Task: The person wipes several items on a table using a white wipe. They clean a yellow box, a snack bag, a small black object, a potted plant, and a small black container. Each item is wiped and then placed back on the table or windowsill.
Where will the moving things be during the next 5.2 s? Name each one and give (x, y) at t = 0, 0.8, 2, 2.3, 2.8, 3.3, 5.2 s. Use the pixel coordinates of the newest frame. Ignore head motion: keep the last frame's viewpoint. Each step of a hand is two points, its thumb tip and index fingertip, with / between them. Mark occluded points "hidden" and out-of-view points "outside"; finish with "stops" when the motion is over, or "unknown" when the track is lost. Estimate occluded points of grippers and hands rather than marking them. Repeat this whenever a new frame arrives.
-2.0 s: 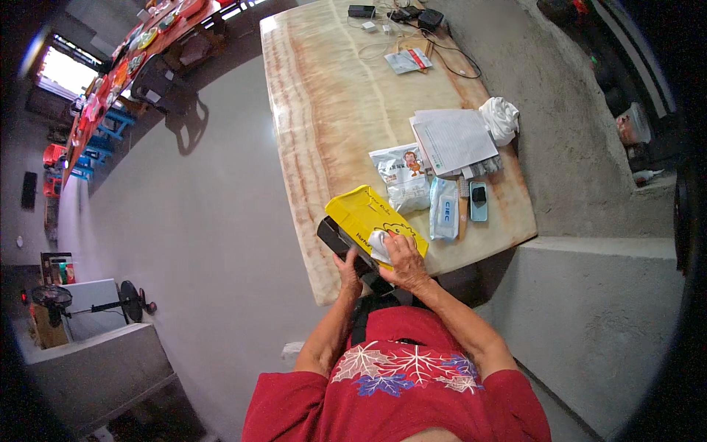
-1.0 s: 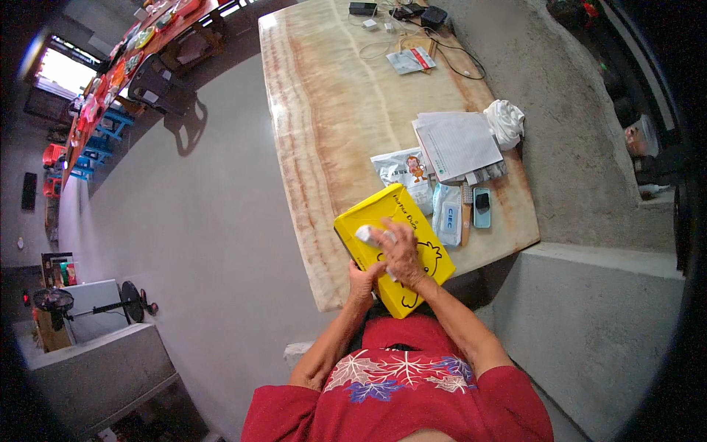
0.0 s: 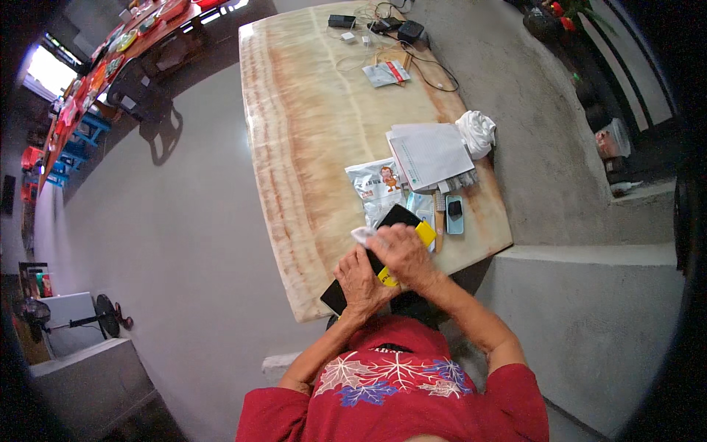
yellow and black duck box: (378, 260) (401, 290) (409, 299) (407, 300) (404, 295) (417, 273) (401, 177)
white wipe: (365, 235) (406, 289) (345, 287) (386, 255) (433, 302) (417, 266) (471, 209)
left hand: (394, 279)/(363, 242) (391, 326)/(406, 303) (404, 337)/(425, 319) (403, 338)/(419, 312) (395, 328)/(405, 298) (417, 300)/(413, 244) (378, 211)/(392, 189)
right hand: (384, 251)/(376, 235) (426, 285)/(413, 275) (371, 289)/(349, 283) (398, 261)/(385, 252) (450, 307)/(432, 299) (420, 292)/(420, 271) (462, 229)/(475, 206)

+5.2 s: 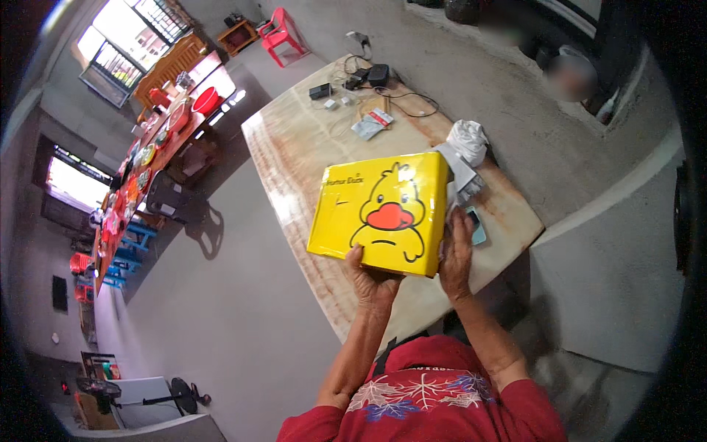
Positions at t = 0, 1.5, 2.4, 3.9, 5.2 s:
yellow and black duck box: (378, 213) (415, 267) (501, 215) (515, 207) (515, 207)
white wipe: (450, 215) hidden (509, 291) (524, 279) (492, 314)
pale blue wet wipes pack: (443, 241) (443, 241) (443, 241) (443, 241) (466, 243)
left hand: (360, 246)/(376, 225) (376, 285)/(391, 269) (491, 228)/(479, 227) (496, 233)/(491, 234) (462, 263)/(462, 260)
right hand: (448, 236)/(453, 211) (466, 257)/(463, 248) (512, 275)/(509, 272) (525, 269)/(521, 266) (496, 308)/(492, 302)

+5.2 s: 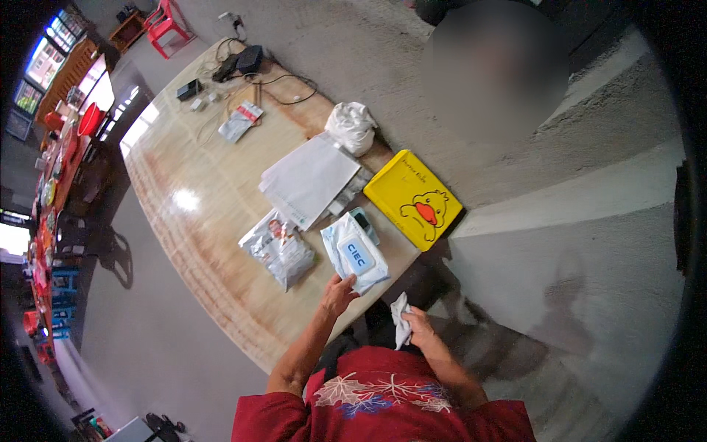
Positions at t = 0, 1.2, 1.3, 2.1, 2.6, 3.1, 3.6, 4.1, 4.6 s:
white wipe: (400, 319) (431, 222) (430, 228) (415, 297) (324, 299) (323, 259) (302, 318) (338, 308) (331, 314)
pale blue wet wipes pack: (355, 253) (412, 185) (415, 183) stops
printed snack bag: (278, 248) (278, 248) (278, 248) (275, 245) (288, 294) (310, 328) (332, 337) (308, 314) (308, 308)
left hand: (353, 275)/(354, 269) (412, 223)/(410, 225) (403, 226)/(401, 226) (286, 265)/(282, 270) (307, 311)/(307, 303) (328, 339)/(332, 315) (336, 350)/(341, 329) (315, 325)/(314, 305) (290, 297)/(308, 286)
right hand: (402, 314)/(398, 306) (433, 215)/(429, 198) (430, 214)/(425, 198) (416, 296)/(413, 284) (338, 309)/(326, 292) (336, 272)/(327, 257) (316, 325)/(301, 312) (347, 319)/(338, 306) (324, 326)/(328, 304)

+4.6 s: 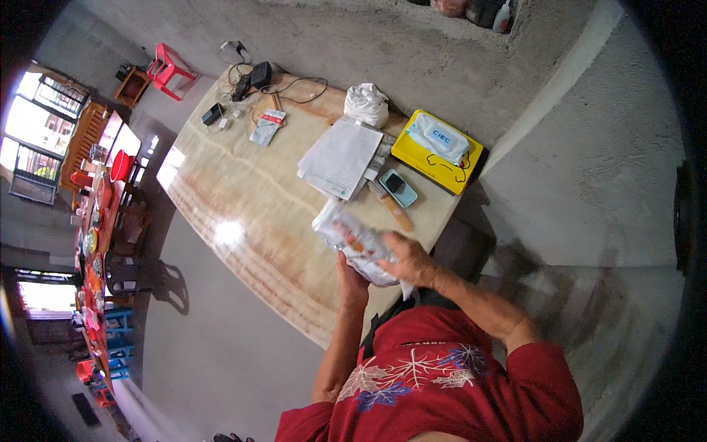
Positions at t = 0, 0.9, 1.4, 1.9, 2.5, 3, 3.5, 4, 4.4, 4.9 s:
white wipe: (381, 252) (326, 245) (326, 247) (397, 288) (338, 316) (336, 306) (355, 252) (338, 275) (373, 298) (399, 246)
printed snack bag: (357, 243) (352, 278) (353, 279) (332, 275) (351, 272) (341, 273) (335, 290) (337, 273) stops
left hand: (341, 253)/(358, 242) (361, 249)/(388, 231) (364, 246)/(385, 226) (346, 242)/(357, 217) (367, 245)/(393, 224) (357, 245)/(386, 223) (362, 251)/(382, 227) (352, 244)/(374, 215) (341, 236)/(352, 211) (347, 234)/(351, 208)
right hand: (376, 265)/(377, 243) (345, 255)/(340, 248) (345, 248)/(335, 240) (411, 285)/(391, 273) (359, 315)/(343, 311) (358, 311)/(343, 305) (380, 260)/(363, 251) (356, 292)/(340, 282) (386, 316)/(372, 313) (404, 240)/(398, 228)

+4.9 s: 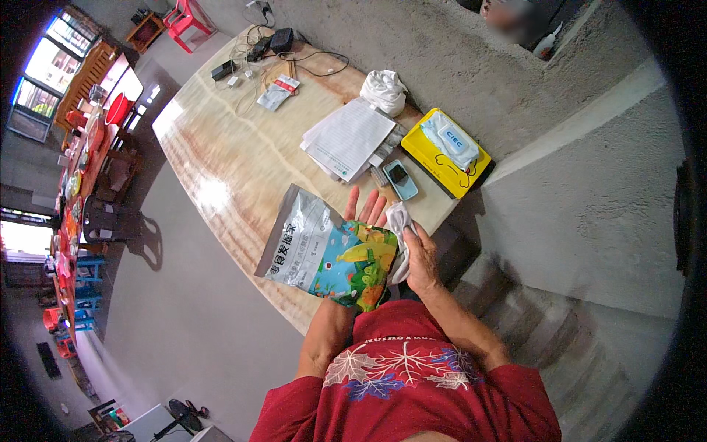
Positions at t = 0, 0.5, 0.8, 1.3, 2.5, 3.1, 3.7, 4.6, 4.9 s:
white wipe: (399, 238) (415, 227) (411, 235) (431, 230) (333, 212) (355, 174) (345, 187) (386, 224) (382, 209)
printed snack bag: (328, 253) (345, 225) (343, 217) (334, 224) (354, 222) (353, 219) (350, 214) (342, 227) (337, 220)
left hand: (351, 216)/(357, 190) (319, 235)/(343, 216) (355, 243)/(346, 226) (345, 250)/(338, 233) (373, 263)/(368, 241) (374, 260)/(368, 242) (328, 234)/(351, 226) (337, 262)/(340, 247) (325, 246)/(340, 233)
right hand: (405, 233)/(401, 219) (410, 232)/(407, 217) (412, 232)/(406, 218) (443, 227)/(430, 208) (347, 244)/(332, 225) (347, 194)/(339, 178) (353, 225)/(345, 205) (387, 252)/(390, 241) (379, 237)/(380, 218)

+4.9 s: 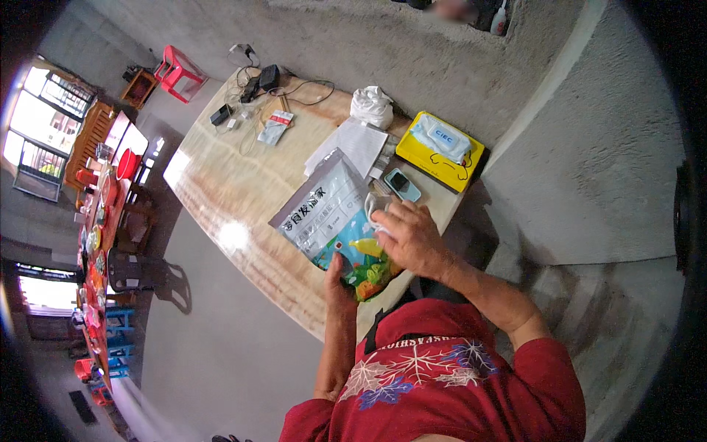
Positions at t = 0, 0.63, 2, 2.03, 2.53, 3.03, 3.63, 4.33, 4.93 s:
white wipe: (377, 210) (409, 199) (484, 197) (484, 197) (476, 197) (471, 203) (440, 150) (415, 181) (388, 237)
printed snack bag: (337, 225) (343, 223) (440, 135) stops
small black object: (399, 181) (399, 181) (399, 181) (399, 181) (399, 181) (397, 179) (416, 153) (393, 163) (356, 218)
left hand: (333, 254)/(346, 242) (321, 250)/(336, 233) (443, 154)/(448, 151) (443, 155)/(447, 151) (446, 159)/(440, 158) (407, 197)/(390, 190) (414, 168)/(419, 166) (384, 176)/(392, 168) (348, 209)/(359, 212)
right hand: (378, 236)/(376, 218) (421, 227)/(415, 205) (492, 204)/(486, 197) (491, 203)/(486, 197) (483, 203)/(477, 196) (478, 209)/(473, 202) (448, 160)/(444, 149) (410, 164)/(405, 164) (406, 242)/(398, 232)

